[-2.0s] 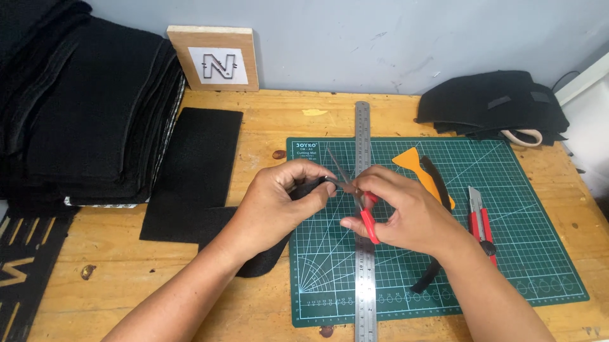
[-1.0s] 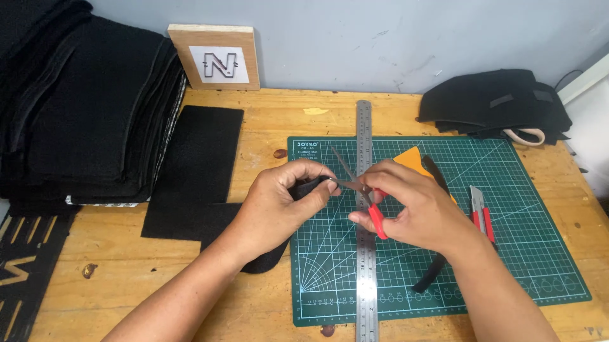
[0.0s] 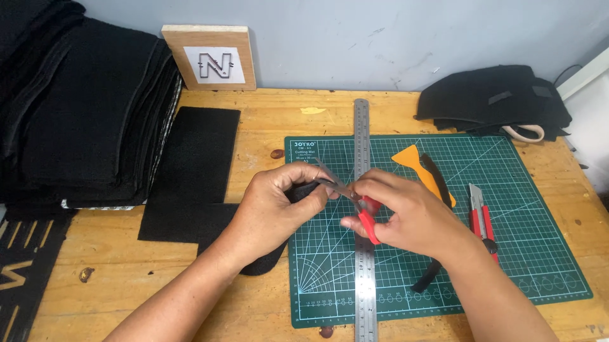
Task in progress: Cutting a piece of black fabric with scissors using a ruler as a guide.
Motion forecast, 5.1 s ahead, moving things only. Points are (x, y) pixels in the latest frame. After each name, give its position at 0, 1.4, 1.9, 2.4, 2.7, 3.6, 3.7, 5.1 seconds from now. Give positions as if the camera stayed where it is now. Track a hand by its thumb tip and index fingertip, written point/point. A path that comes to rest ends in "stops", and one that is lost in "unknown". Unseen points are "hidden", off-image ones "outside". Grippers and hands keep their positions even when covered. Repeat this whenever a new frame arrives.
red-handled scissors: (355, 199) (351, 212) stops
rectangular black fabric piece: (268, 231) (272, 250) stops
left hand: (331, 190)/(337, 179) (333, 195)/(336, 192) stops
right hand: (347, 225)/(347, 203) (345, 253)/(341, 227) (344, 252)/(344, 230) (344, 251)/(345, 231) (344, 249)/(344, 229) (343, 252)/(341, 228) (343, 252)/(342, 229) (343, 250)/(345, 232)

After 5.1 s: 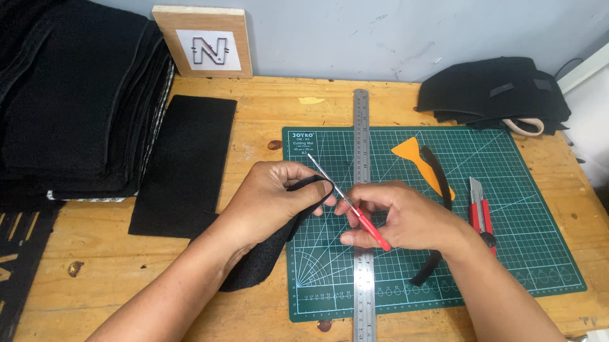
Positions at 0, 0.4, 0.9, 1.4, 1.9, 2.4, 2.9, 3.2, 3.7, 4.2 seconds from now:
red-handled scissors: (352, 205) (358, 194) (376, 172) (477, 117) (440, 161) (381, 167) (364, 177) (385, 160) (455, 147) (463, 207)
rectangular black fabric piece: (270, 242) (272, 239) (292, 222) (356, 140) (309, 151) (315, 200) (351, 250) (343, 238) (299, 226) (302, 230)
thin black fabric strip: (448, 204) (448, 204) (448, 204) (448, 204) (448, 204) (448, 204) (448, 204) (448, 204) (448, 204) (464, 244)
left hand: (332, 186)/(335, 183) (328, 182)/(332, 178) (327, 166)/(328, 157) (285, 158)/(284, 148) (252, 107)/(247, 101) (281, 143)/(281, 139) (327, 180)/(332, 176) (328, 171)/(328, 157) (293, 145)/(294, 141) (296, 148)/(296, 144)
right hand: (343, 244)/(346, 225) (340, 227)/(339, 208) (350, 200)/(353, 177) (435, 124)/(448, 115) (427, 201)/(403, 174) (351, 189)/(358, 150) (336, 199)/(341, 165) (352, 174)/(363, 151) (429, 170)/(452, 164) (449, 230)/(466, 232)

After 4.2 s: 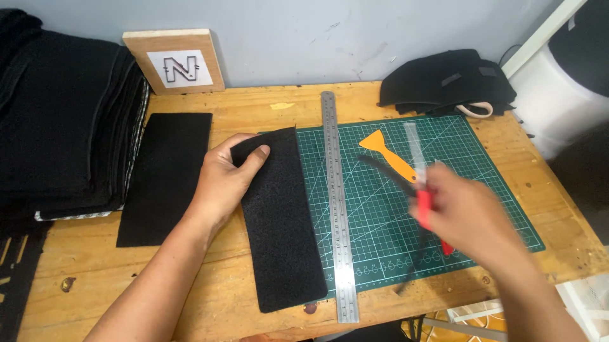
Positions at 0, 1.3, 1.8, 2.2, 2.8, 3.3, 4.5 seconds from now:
red-handled scissors: (422, 185) (339, 150) (346, 157) (338, 166) (331, 169) (329, 179) (318, 184)
rectangular black fabric piece: (281, 222) (295, 228) (304, 233) (294, 237) (291, 242) (287, 238) (285, 239)
left hand: (267, 148)/(267, 145) (284, 157)/(286, 140) (293, 165)/(296, 150) (294, 171)/(299, 148) (295, 167)/(290, 154) (289, 159)/(277, 151) (294, 164)/(282, 153)
right hand: (413, 207)/(427, 207) (315, 176)/(321, 157) (322, 179)/(328, 166) (315, 187)/(321, 172) (308, 190)/(315, 175) (309, 202)/(306, 169) (307, 225)/(306, 194)

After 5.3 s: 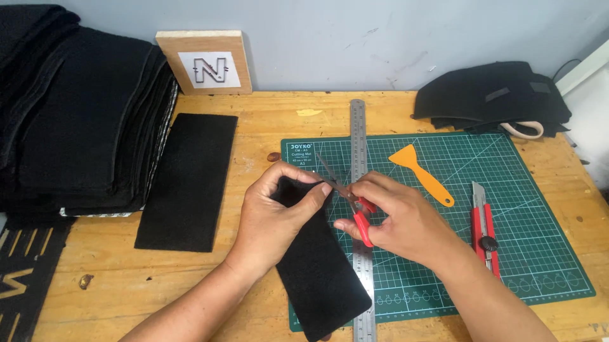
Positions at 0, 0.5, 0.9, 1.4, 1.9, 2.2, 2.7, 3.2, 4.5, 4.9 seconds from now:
red-handled scissors: (350, 201) (353, 198) (350, 203) (348, 206) (347, 213) stops
rectangular black fabric piece: (316, 261) (317, 260) (318, 264) (307, 268) stops
left hand: (328, 188)/(315, 181) (321, 186)/(314, 150) (325, 192)/(328, 181) (327, 193)/(329, 191) stops
right hand: (341, 227)/(343, 199) (347, 220)/(347, 198) (344, 225)/(343, 200) (342, 230)/(341, 208) (338, 256)/(339, 231) stops

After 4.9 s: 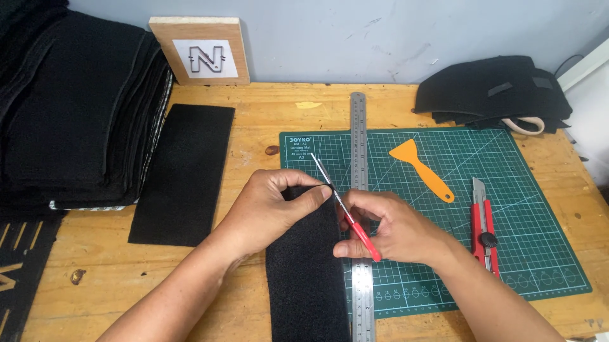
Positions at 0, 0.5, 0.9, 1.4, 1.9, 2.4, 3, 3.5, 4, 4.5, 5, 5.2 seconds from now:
red-handled scissors: (347, 212) (347, 213) (347, 214) (347, 217) (351, 222) (352, 226) (351, 227) (353, 227) (363, 205) (376, 181) (367, 185) (363, 189)
rectangular black fabric piece: (304, 268) (304, 269) (302, 269) (296, 270) (290, 272) (285, 273) (283, 274) (283, 273) (292, 271) (309, 257) (302, 258) (300, 255)
left hand: (326, 190)/(331, 187) (328, 192)/(333, 189) (327, 195)/(332, 192) (325, 200)/(333, 196) (326, 207)/(333, 203) (325, 213)/(334, 209) (324, 216)/(330, 212) (325, 216)/(330, 211) (328, 208)/(333, 201) (322, 186)/(326, 167) (322, 182)/(323, 174) (314, 174)/(315, 165)
right hand: (335, 255)/(343, 228) (336, 258)/(343, 229) (336, 260)/(341, 230) (338, 263)/(344, 232) (342, 271)/(343, 235) (347, 273)/(348, 241) (349, 272)/(347, 241) (349, 267)/(347, 240) (342, 239)/(342, 215) (348, 203)/(352, 192) (338, 210)/(343, 196) (337, 217)/(339, 201)

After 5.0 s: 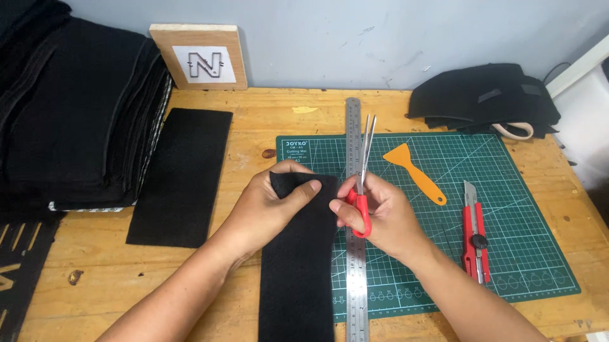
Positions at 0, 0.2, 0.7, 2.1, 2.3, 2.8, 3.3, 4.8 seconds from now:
red-handled scissors: (361, 187) (357, 192) (344, 208) (341, 213) (341, 212) (341, 212) (342, 214) (349, 206)
rectangular black fabric piece: (297, 258) (295, 256) (286, 256) (278, 259) stops
left hand: (317, 184)/(318, 177) (309, 177)/(310, 167) (314, 182)/(315, 174) (319, 193)/(320, 191) (318, 193)/(319, 193) (318, 193)/(319, 194) (320, 195)/(320, 196) (318, 189)/(321, 187)
right hand: (332, 212)/(338, 199) (331, 218)/(334, 203) (329, 245)/(328, 219) (330, 253)/(329, 228) (331, 253)/(331, 229) (331, 254)/(333, 231) (331, 258)/(335, 234) (331, 243)/(334, 222)

